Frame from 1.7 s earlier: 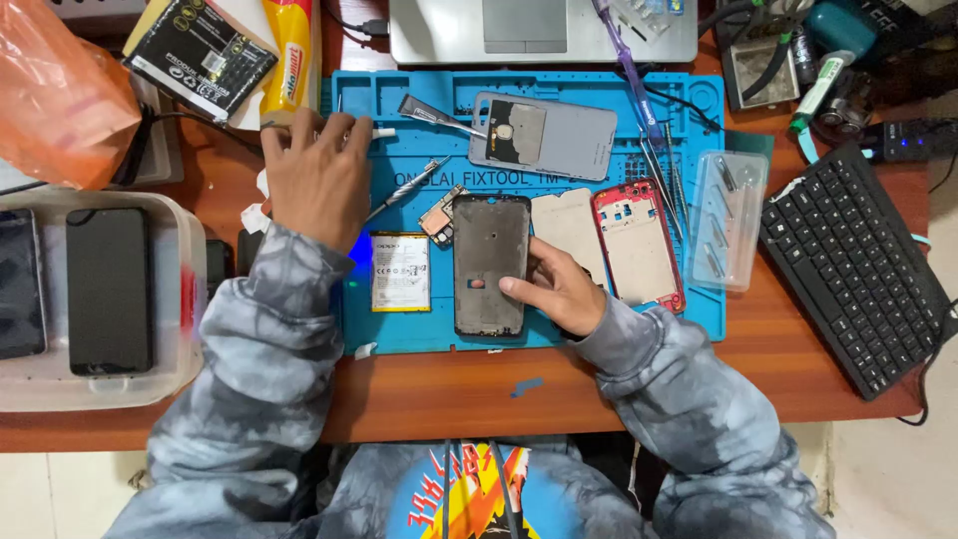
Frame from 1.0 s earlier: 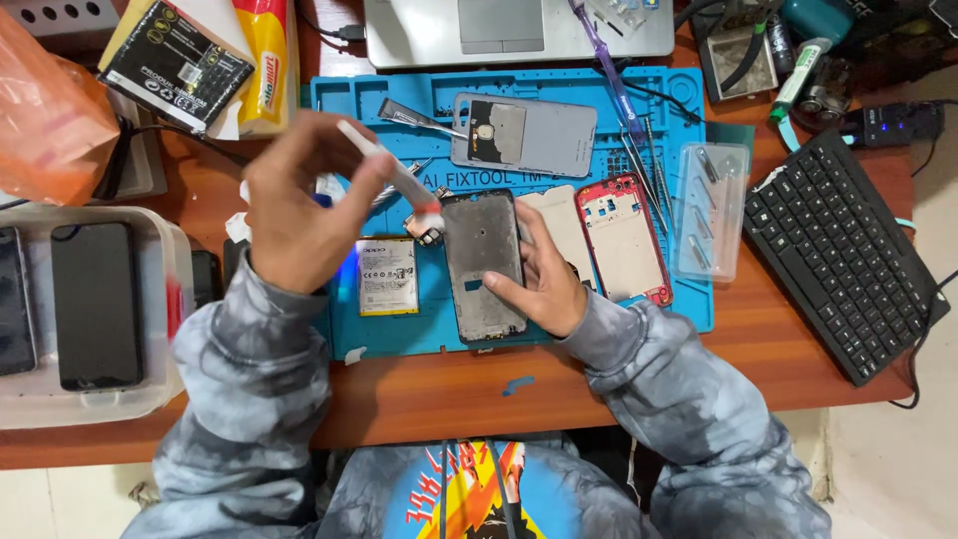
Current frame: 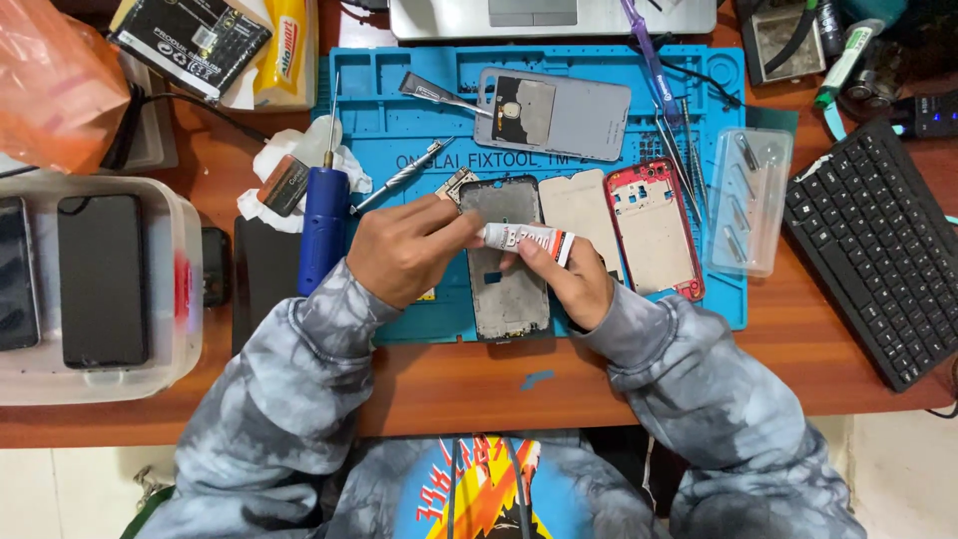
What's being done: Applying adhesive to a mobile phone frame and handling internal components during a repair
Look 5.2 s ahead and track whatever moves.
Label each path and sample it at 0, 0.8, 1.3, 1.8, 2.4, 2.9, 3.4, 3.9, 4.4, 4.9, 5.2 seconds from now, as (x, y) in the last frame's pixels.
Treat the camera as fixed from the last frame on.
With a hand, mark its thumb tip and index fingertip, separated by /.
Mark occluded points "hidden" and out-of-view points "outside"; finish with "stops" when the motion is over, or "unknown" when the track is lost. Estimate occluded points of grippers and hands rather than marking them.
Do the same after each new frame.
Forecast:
white B-7000 glue tube: (527, 241) (523, 245) (525, 238) (525, 250) (412, 201) (404, 214) (425, 242) (440, 262) stops
grey phone mid-frame with black rim: (506, 262) (506, 262) (506, 262) (506, 262) (503, 276) (499, 338) (510, 304) stops
small white glue cap: (455, 227) (453, 246) hidden hidden hidden hidden (389, 204) stops
left hand: (481, 222)/(477, 232) (478, 244)/(464, 241) (408, 188)/(389, 189) (494, 250)/(495, 229) (451, 213)/(435, 193) (433, 220)/(424, 207) (459, 234)/(455, 217) (467, 254)/(462, 233) stops
right hand: (508, 242)/(501, 251) (511, 239)/(497, 252) (510, 230)/(503, 249) (512, 247)/(512, 265) (500, 295)/(556, 175) (481, 319)/(472, 280) (499, 275)/(485, 260) (505, 284)/(497, 259) stops

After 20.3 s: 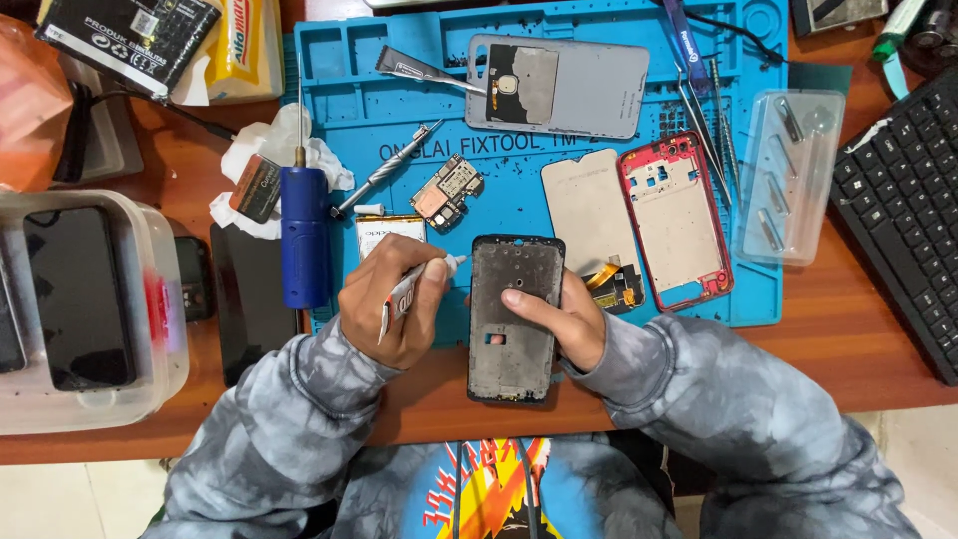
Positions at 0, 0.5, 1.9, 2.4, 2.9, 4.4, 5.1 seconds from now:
left hand: (435, 257)/(447, 257) (436, 267)/(448, 276) (443, 270)/(452, 266) (441, 273)/(453, 266) (444, 271)/(453, 267) (445, 269)/(457, 266) (447, 280)/(457, 290)
right hand: (511, 283)/(498, 274) (506, 294)/(496, 276) (522, 285)/(511, 263) (519, 282)/(508, 263) (515, 282)/(501, 258) (515, 282)/(504, 261) (525, 271)/(508, 251)

